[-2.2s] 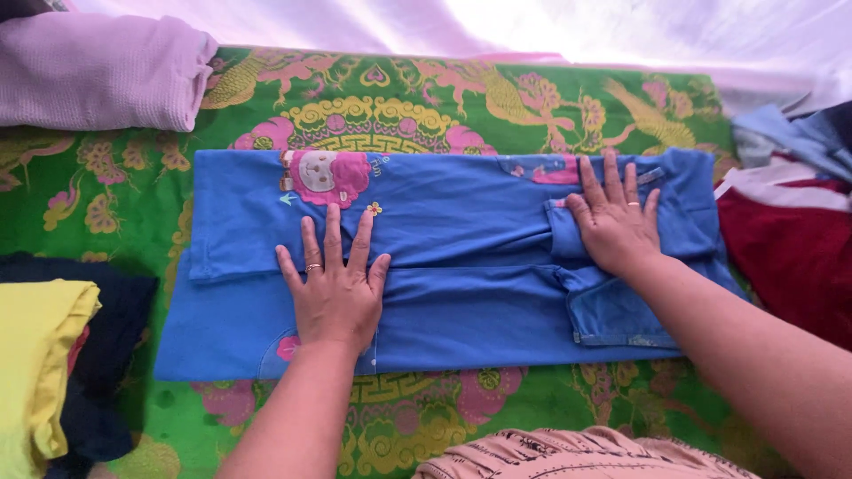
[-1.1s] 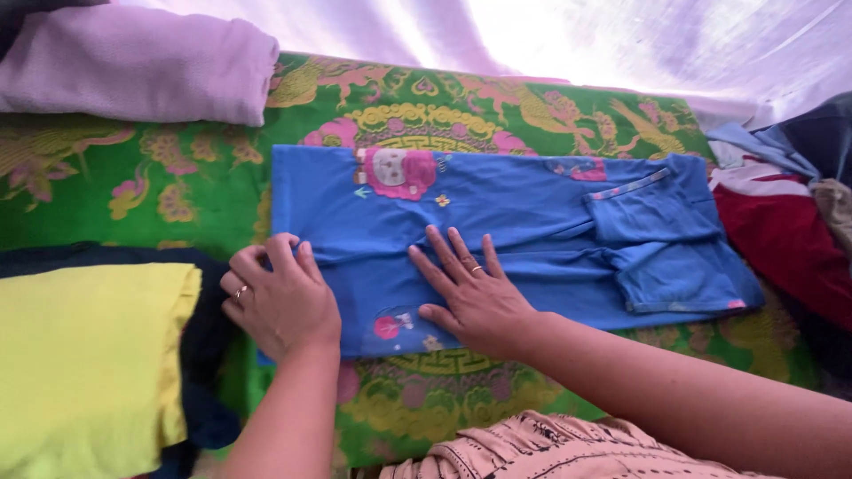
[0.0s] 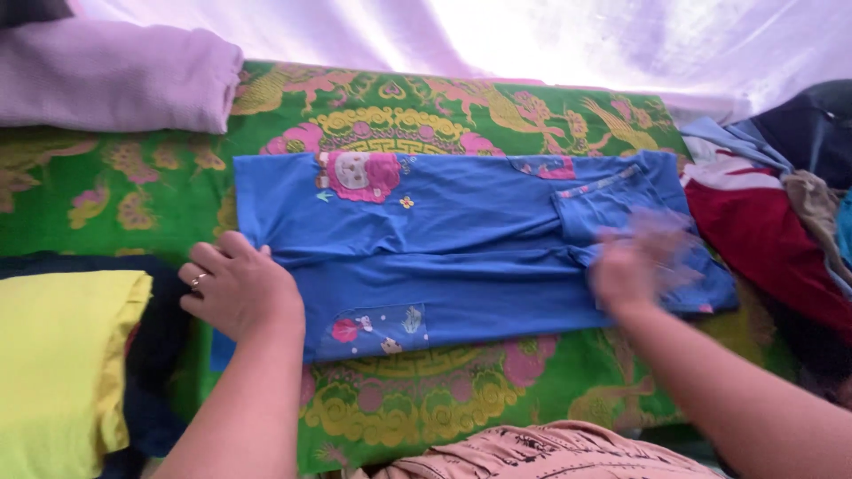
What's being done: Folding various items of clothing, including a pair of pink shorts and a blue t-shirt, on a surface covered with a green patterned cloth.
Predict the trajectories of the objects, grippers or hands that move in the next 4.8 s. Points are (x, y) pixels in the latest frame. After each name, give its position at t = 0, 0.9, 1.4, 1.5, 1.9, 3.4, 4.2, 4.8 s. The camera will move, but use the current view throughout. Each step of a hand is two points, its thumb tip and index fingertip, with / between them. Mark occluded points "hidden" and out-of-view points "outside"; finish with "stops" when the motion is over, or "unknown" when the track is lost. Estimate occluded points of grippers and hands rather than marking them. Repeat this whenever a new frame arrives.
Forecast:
blue t-shirt with pink prints: (473, 253) (525, 211) (531, 213) (530, 214) (520, 213) (537, 223) (549, 218) (549, 218)
left hand: (264, 247)/(227, 247) (443, 177)/(415, 158) (420, 184)/(391, 159) (435, 179)/(404, 144) (465, 207)/(446, 173) (417, 142)/(391, 118) (454, 257)/(433, 206) (492, 319)/(502, 265)
right hand: (606, 235)/(641, 208) (480, 147)/(433, 168) (427, 209)/(414, 175) (430, 204)/(427, 159) (455, 225)/(446, 196) (484, 222)/(489, 162) (517, 266)/(536, 208) (516, 278)/(515, 212)

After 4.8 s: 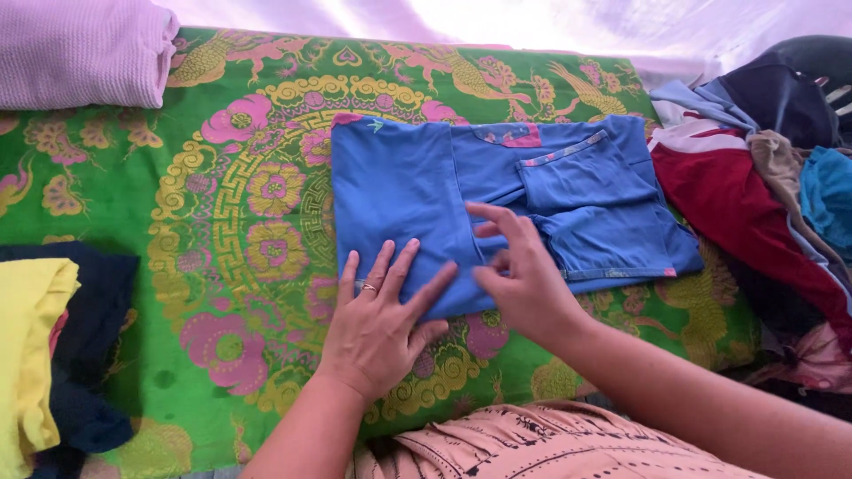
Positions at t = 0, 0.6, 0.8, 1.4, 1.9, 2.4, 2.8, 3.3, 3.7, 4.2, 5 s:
blue t-shirt with pink prints: (506, 210) (506, 210) (506, 210) (506, 210) (497, 216) (581, 186) (577, 196) (589, 180) (525, 155) (368, 199) (376, 220)
left hand: (446, 325)/(453, 266) (441, 321)/(433, 314) (392, 240)/(393, 215) (456, 244)/(443, 201) (354, 262)/(312, 221) (554, 186)/(508, 130) (483, 181)/(465, 158) (498, 120)/(480, 92) (394, 132)/(393, 116) (306, 305)/(242, 212) (300, 217)/(286, 224)
right hand: (469, 279)/(466, 207) (455, 294)/(445, 242) (457, 298)/(444, 244) (467, 275)/(461, 220) (462, 279)/(453, 225) (613, 155)/(554, 168) (591, 200)/(588, 187) (491, 271)/(510, 239) (506, 258)/(488, 203) (485, 279)/(477, 261) (485, 160)/(482, 153)

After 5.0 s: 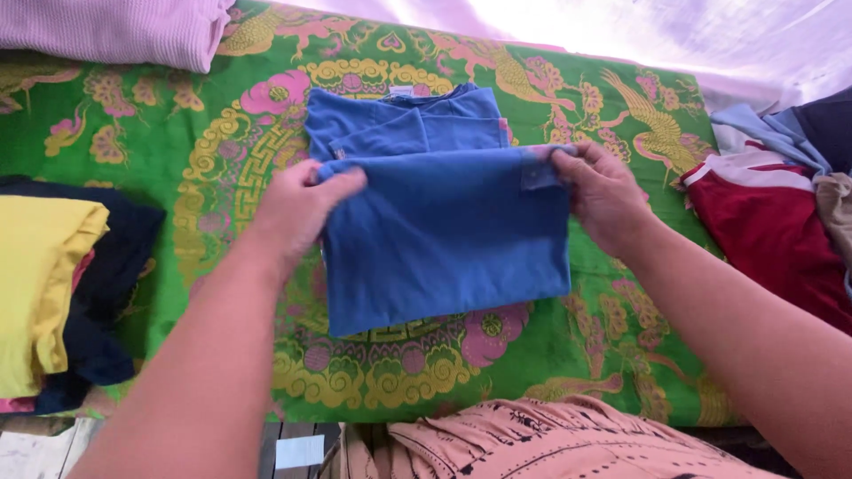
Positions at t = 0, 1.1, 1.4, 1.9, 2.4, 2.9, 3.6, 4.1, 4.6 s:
blue t-shirt with pink prints: (437, 206) (430, 208) (440, 209) (437, 215) (422, 220) (422, 220) (422, 213) (424, 205) (421, 187)
left hand: (370, 194)/(357, 199) (366, 278)/(297, 188) (366, 295)/(296, 218) (364, 305)/(303, 232) (453, 246)/(431, 192) (414, 301)/(389, 235) (376, 298)/(416, 256) (326, 242)/(325, 255) (352, 218)/(322, 217)
right hand: (551, 164)/(549, 157) (537, 240)/(555, 164) (544, 268)/(551, 201) (540, 250)/(529, 207) (469, 235)/(459, 184) (490, 296)/(483, 223) (539, 285)/(489, 251) (540, 227)/(534, 223) (511, 201)/(510, 187)

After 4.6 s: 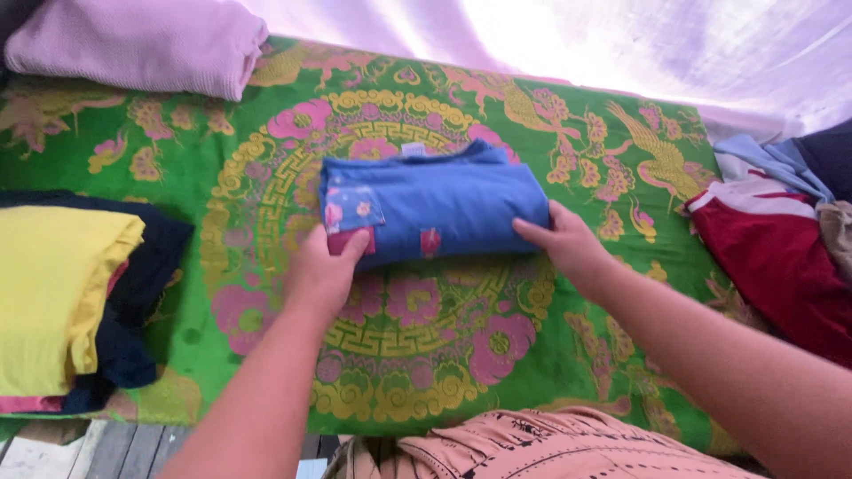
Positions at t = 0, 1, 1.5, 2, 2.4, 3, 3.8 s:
blue t-shirt with pink prints: (433, 206) (418, 222) (415, 215) (415, 215) (410, 223) (320, 184) (61, 117)
left hand: (366, 235)/(338, 235) (344, 251)/(314, 235) (392, 181)/(352, 113) (360, 233)/(281, 207) (359, 246)/(309, 246) (281, 164)/(277, 163) (120, 154)/(33, 132)
right hand: (517, 221)/(516, 208) (513, 220)/(511, 212) (450, 192)/(463, 120) (474, 216)/(515, 174) (495, 220)/(524, 191) (434, 203)/(469, 178) (264, 169)/(285, 140)

